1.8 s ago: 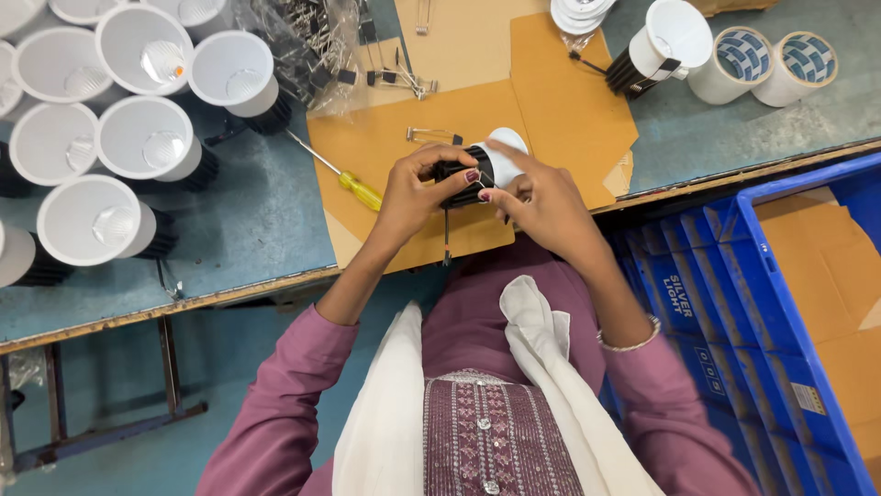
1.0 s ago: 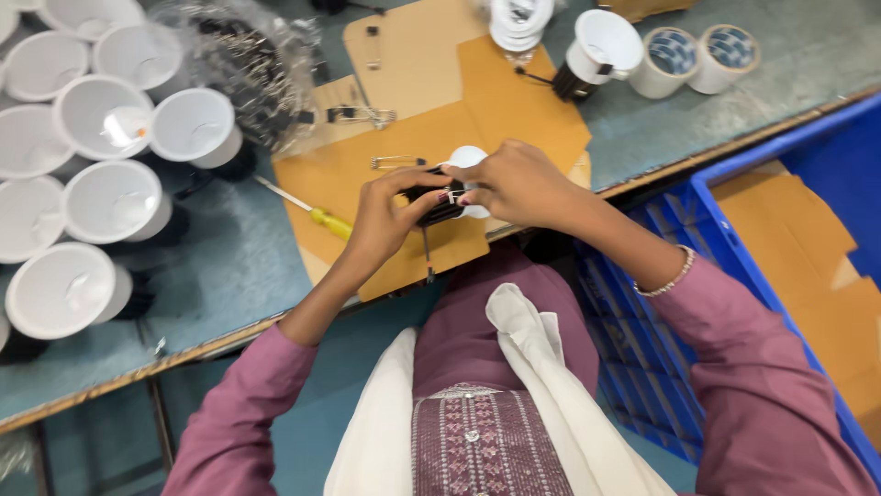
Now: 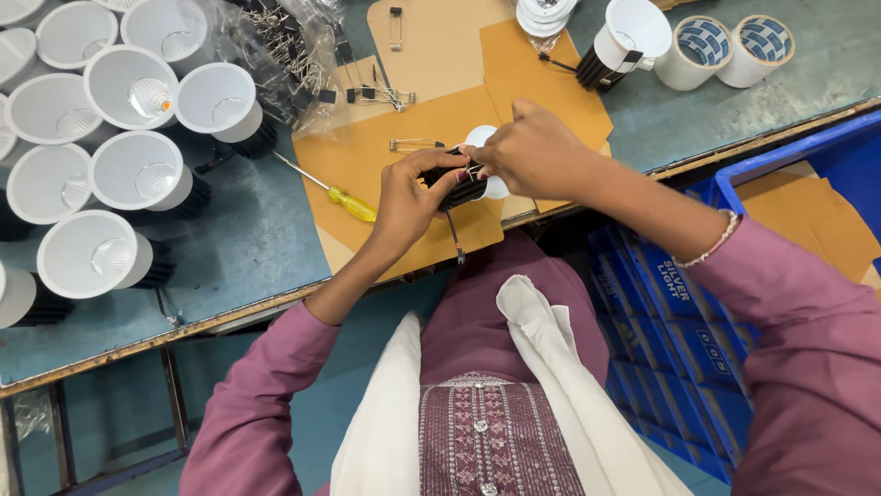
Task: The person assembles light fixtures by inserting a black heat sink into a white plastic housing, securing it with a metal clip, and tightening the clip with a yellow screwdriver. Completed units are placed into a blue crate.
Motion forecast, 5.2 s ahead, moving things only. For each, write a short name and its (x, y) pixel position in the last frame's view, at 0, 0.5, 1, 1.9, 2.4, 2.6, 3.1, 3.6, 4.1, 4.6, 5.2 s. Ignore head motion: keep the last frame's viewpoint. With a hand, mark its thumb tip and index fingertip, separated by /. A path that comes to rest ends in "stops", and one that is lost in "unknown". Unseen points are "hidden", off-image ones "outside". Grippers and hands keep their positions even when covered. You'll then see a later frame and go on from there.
white light fixture with black heat sink: (468, 171) (477, 178) (475, 178) (448, 197) (449, 201) (454, 200) (443, 213) (448, 210) (442, 181) (444, 202) (447, 204)
yellow-handled screwdriver: (332, 193) (332, 193) (332, 193) (282, 167) (401, 148) (430, 142) (474, 184) (472, 167) (519, 182) (506, 128) (486, 150)
metal spring clip: (474, 171) (473, 170) (481, 181) (456, 218) (452, 219) (451, 220) (451, 217) (460, 217) (458, 216) (456, 216) (455, 206)
left hand: (459, 174)/(464, 162) (462, 179)/(466, 163) (467, 179)/(468, 144) (300, 171)/(287, 149) (363, 103)/(414, 132) (405, 100)/(440, 143) (497, 149)/(446, 194) (492, 126)/(448, 181) (564, 183)/(508, 203) (535, 83)/(491, 139) (496, 53)/(477, 123)
right hand: (485, 175)/(466, 152) (490, 170)/(469, 159) (491, 190)/(502, 161) (452, 231)/(457, 236) (452, 226)/(463, 233) (451, 226)/(461, 233) (451, 224)/(461, 230) (458, 223)/(466, 232) (464, 226)/(460, 225) (464, 216)/(461, 230) (463, 212)/(458, 219)

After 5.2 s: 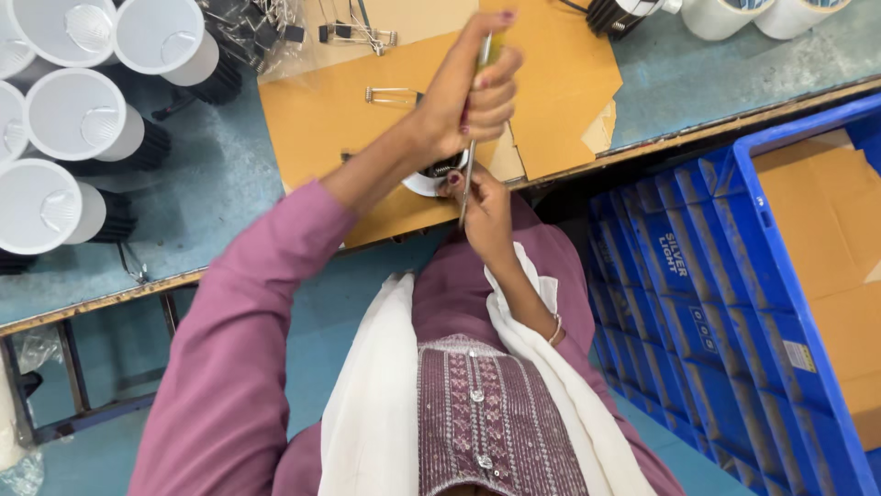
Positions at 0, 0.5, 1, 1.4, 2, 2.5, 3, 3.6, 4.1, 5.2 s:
white light fixture with black heat sink: (439, 168) (436, 144) (427, 151) (431, 157) (429, 175) (428, 193) (431, 195) (421, 197) (434, 184) (435, 183)
yellow-handled screwdriver: (478, 103) (289, 160) (368, 104) (405, 114) (411, 138) (409, 124) (428, 133) (460, 108) (465, 85) (492, 85)
metal spring clip: (447, 171) (438, 178) (437, 178) (441, 176) (434, 193) (434, 195) (439, 195) (430, 204) (440, 191) (451, 192)
left hand: outside/(470, 72) (210, 160)/(296, 217) (333, 39)/(378, 96) (404, 44)/(408, 123) (429, 73)/(412, 149) (441, 121)/(414, 174) (459, 138)/(425, 179) (503, 107)/(457, 151) (503, 81)/(460, 134) (538, 77)/(485, 131)
right hand: (456, 177)/(451, 185) (450, 189)/(443, 188) (447, 190)/(444, 188) (452, 184)/(446, 190) (443, 189)/(449, 205) (443, 192)/(446, 205) (449, 192)/(446, 198) (440, 197)/(442, 208) (450, 192)/(449, 210) (464, 184)/(462, 181)

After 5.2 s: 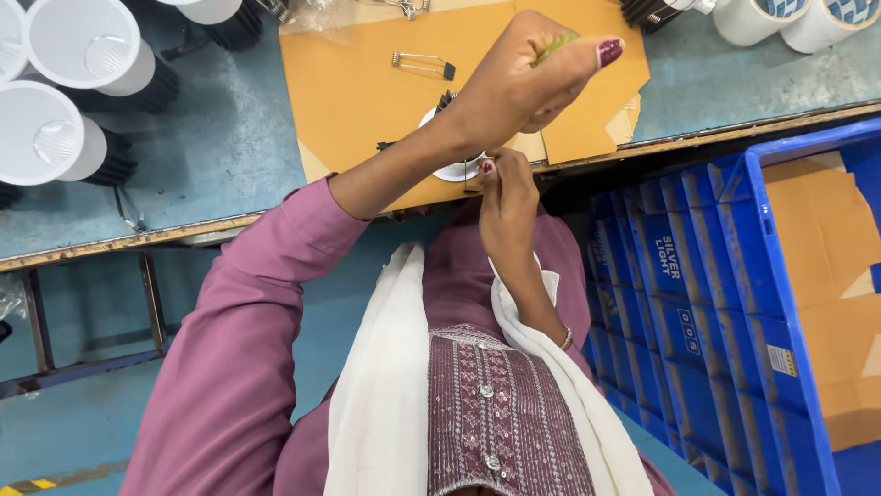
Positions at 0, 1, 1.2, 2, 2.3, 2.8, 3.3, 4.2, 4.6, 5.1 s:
white light fixture with black heat sink: (458, 156) (471, 147) (477, 142) (479, 138) (480, 137) (483, 138) (494, 135) outside stops
white light fixture with black heat sink: (218, 14) (218, 14) (218, 14) (218, 14) (218, 14) (218, 14) (218, 14) (218, 14) (218, 14) outside
yellow-handled screwdriver: (551, 52) (543, 6) (541, 2) (540, 1) outside outside outside (350, 111) (344, 121) (333, 120)
metal spring clip: (474, 167) (479, 155) (487, 153) (489, 144) (494, 140) (497, 141) hidden hidden hidden hidden
left hand: (604, 50)/(531, 104) (574, 6)/(526, 69) (572, 5)/(527, 65) (573, 4)/(527, 64) outside/(527, 49) outside/(537, 48) (584, 25)/(546, 71) (410, 136)/(391, 108) (344, 90)/(329, 72) (354, 100)/(340, 89)
right hand: (489, 160)/(486, 156) (471, 164)/(490, 157) (485, 163)/(499, 157) (483, 155)/(505, 127) (488, 154)/(508, 113) (498, 157)/(511, 121) (460, 151)/(511, 100) outside (271, 50)/outside (391, 7)/(387, 8)

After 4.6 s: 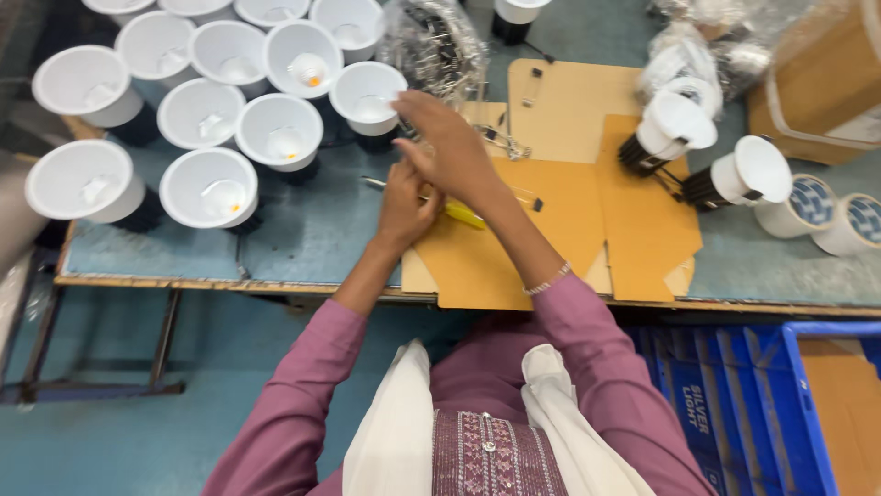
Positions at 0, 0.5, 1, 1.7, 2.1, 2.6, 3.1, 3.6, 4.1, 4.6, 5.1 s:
white light fixture with black heat sink: (370, 103) (466, 114) (504, 231) (553, 219) (541, 209) (541, 209) (541, 209) (562, 220) stops
metal spring clip: (523, 200) (523, 200) (523, 200) (658, 254) (595, 255) (602, 267) (613, 251) (592, 243) (578, 239) (573, 244) (575, 247)
left hand: (444, 182)/(436, 168) (449, 190)/(441, 181) (526, 242)/(495, 181) (572, 233)/(556, 178) (577, 257)/(579, 244) (563, 252)/(566, 250) (556, 230)/(577, 151) (542, 241)/(562, 204) (538, 219)/(554, 207) (548, 226)/(551, 212) (547, 228)/(553, 214)
right hand: (405, 147)/(403, 111) (498, 136)/(494, 136) (559, 197)/(552, 195) (637, 257)/(634, 253) (575, 270)/(576, 263) (572, 271)/(564, 268) (581, 262)/(561, 255) (560, 257)/(544, 252) (546, 254)/(532, 256) stops

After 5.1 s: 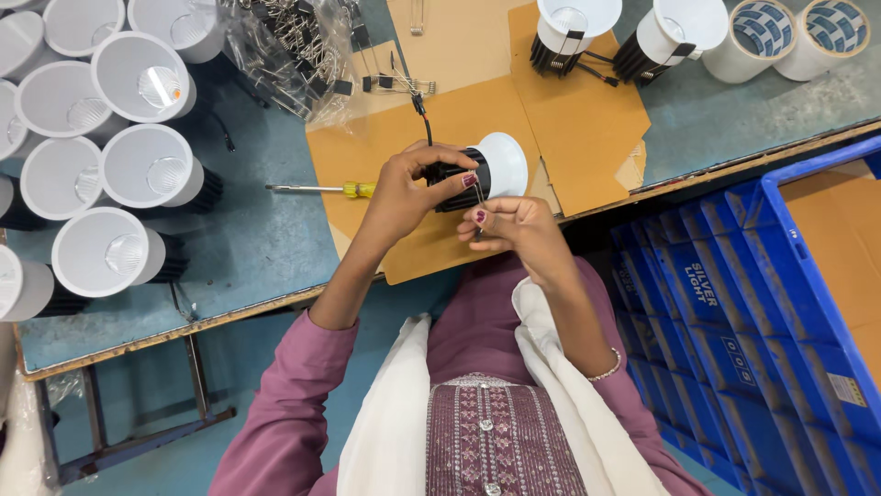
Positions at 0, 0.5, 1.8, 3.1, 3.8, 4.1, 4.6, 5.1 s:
white light fixture with black heat sink: (480, 172) (481, 177) (482, 177) (468, 181) (473, 183) (470, 187) (469, 187) (473, 196)
yellow-handled screwdriver: (347, 190) (347, 190) (347, 190) (345, 150) (466, 140) (465, 128) (476, 132) (500, 142)
metal spring clip: (478, 205) (489, 196) (486, 177) (477, 203) (479, 202) (477, 200) (476, 201) (481, 208)
left hand: (467, 183)/(470, 165) (473, 192)/(474, 174) (470, 186)/(480, 165) (299, 117)/(351, 131) (447, 72)/(483, 125) (450, 73)/(471, 132) (474, 77)/(465, 140) (516, 102)/(490, 154)
right hand: (480, 213)/(471, 218) (494, 206)/(483, 150) (496, 184)/(488, 161) (473, 208)/(486, 217) stops

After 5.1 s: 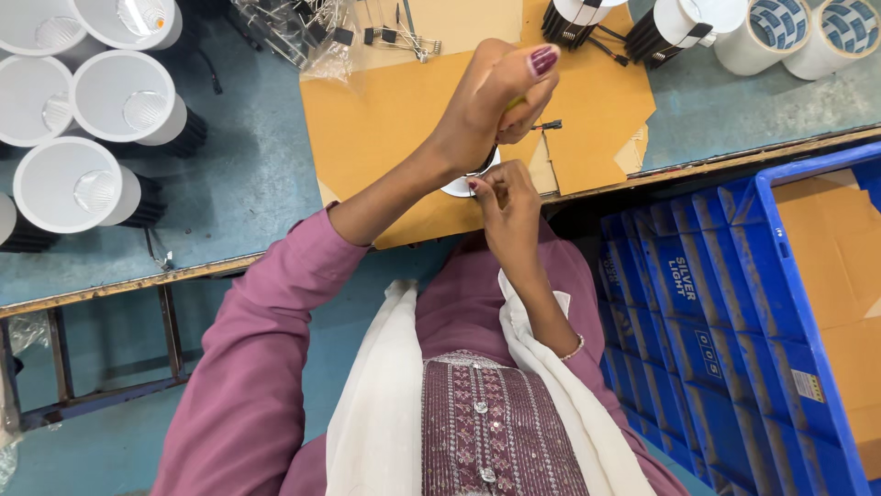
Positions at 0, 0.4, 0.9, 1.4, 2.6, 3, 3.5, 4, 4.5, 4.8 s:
white light fixture with black heat sink: (469, 168) (467, 174) (472, 167) (474, 166) (472, 132) stops
yellow-handled screwdriver: (512, 105) (535, 81) (523, 70) (528, 73) (379, 113) (352, 124) stops
tangled metal spring clips: (402, 40) (402, 40) (402, 40) (402, 40) (402, 40) (402, 40) (411, 47) (379, 63) (386, 74) (374, 57)
left hand: (537, 59)/(499, 118) (563, 35)/(519, 101) (536, 8)/(506, 90) (547, 11)/(506, 91) (418, 128)/(387, 124) (416, 118)/(409, 110) outside (377, 16)/outside (354, 25)/(358, 33) (357, 32)/(371, 21)
right hand: (474, 179)/(487, 190) (479, 179)/(484, 196) (495, 178)/(492, 193) (494, 174)/(499, 186) (473, 158)/(507, 96) (536, 130)/(525, 95) (538, 137)/(524, 123) (566, 126)/(561, 113) (571, 148)/(563, 135) (575, 145)/(571, 134)

